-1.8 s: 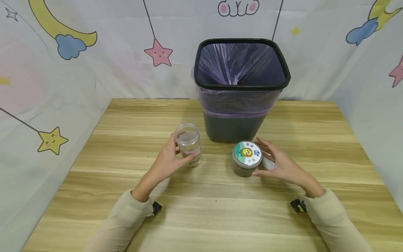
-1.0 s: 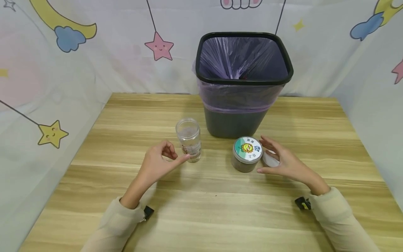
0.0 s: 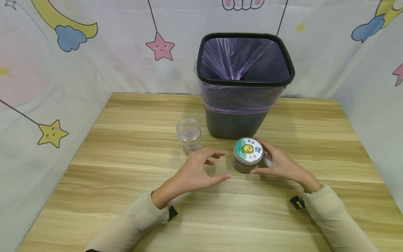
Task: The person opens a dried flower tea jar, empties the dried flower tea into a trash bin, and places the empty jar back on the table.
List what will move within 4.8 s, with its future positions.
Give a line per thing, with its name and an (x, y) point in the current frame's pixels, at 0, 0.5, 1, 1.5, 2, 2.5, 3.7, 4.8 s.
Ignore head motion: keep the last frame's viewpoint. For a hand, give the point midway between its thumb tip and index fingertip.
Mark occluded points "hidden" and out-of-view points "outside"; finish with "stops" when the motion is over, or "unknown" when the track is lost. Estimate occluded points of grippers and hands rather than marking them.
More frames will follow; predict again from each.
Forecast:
wide clear plastic flower tea jar: (247, 160) (247, 160) (250, 159) (250, 157) (250, 155) (249, 153) (245, 149) (245, 153)
round lid with sunflower label: (249, 149) (249, 149) (249, 149) (249, 146) (250, 146) (249, 143) (245, 139) (244, 145)
left hand: (224, 164) (242, 150) (249, 149) (250, 146) (248, 146) (247, 144) (245, 141) (245, 146)
right hand: (249, 154) (243, 154) (242, 154) (240, 153) (241, 151) (239, 150) (236, 145) (234, 150)

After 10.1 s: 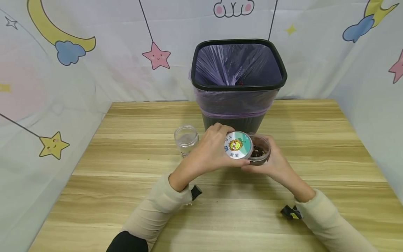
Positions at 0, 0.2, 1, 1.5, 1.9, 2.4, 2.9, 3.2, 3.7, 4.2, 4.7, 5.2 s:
wide clear plastic flower tea jar: (256, 150) (260, 149) (271, 148) (272, 148) (273, 149) (277, 149) (278, 149) (279, 149) (279, 149) (278, 150) (281, 150) (282, 150)
round lid with sunflower label: (237, 145) (237, 145) (233, 152) (232, 159) (238, 162) (245, 162) (250, 162) (251, 164) (250, 164) stops
left hand: (236, 148) (235, 148) (231, 154) (231, 159) (236, 163) (243, 163) (247, 163) (249, 164) (249, 164) (249, 164) (247, 160) (258, 152)
right hand: (245, 151) (250, 149) (262, 147) (263, 147) (265, 147) (269, 146) (270, 146) (271, 147) (271, 147) (270, 148) (273, 147) (274, 147)

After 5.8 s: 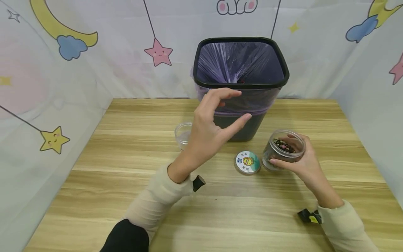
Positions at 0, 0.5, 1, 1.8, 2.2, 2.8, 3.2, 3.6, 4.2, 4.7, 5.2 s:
wide clear plastic flower tea jar: (284, 149) (286, 150) (286, 148) (291, 143) (302, 136) (330, 101) (336, 77) (332, 53) (304, 31) (289, 33) (285, 34)
left hand: (240, 105) (222, 78) (212, 75) (209, 72) (209, 72) (209, 73) (212, 74) (213, 74) (210, 73) (210, 73) unknown
right hand: (276, 147) (277, 147) (278, 146) (283, 141) (292, 133) (318, 99) (324, 76) (320, 51) (291, 36) (282, 36) (281, 37)

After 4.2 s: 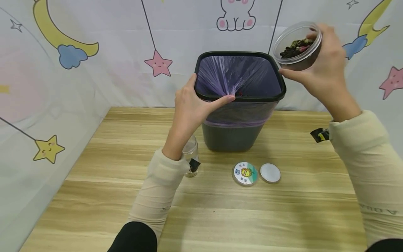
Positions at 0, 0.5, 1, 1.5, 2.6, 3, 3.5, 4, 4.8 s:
wide clear plastic flower tea jar: (300, 48) (286, 49) (282, 50) (279, 52) (278, 52) (278, 49) (277, 48) (281, 45) (282, 44)
right hand: (288, 52) (279, 52) (278, 53) (276, 53) (276, 51) (277, 43) (276, 41) (282, 34) (281, 29)

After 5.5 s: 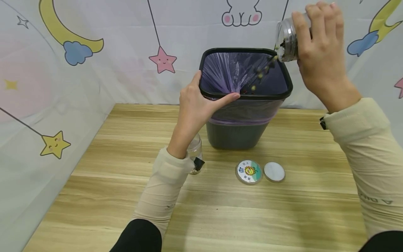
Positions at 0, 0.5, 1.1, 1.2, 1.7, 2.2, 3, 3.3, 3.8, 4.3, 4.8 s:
wide clear plastic flower tea jar: (293, 39) (290, 41) (288, 42) (288, 42) (288, 41) (284, 42) (286, 43) (286, 43) (285, 44) (283, 43) (281, 45)
right hand: (293, 24) (291, 25) (289, 27) (288, 27) (288, 27) (283, 27) (285, 27) (285, 28) (283, 29) (282, 29) (279, 31)

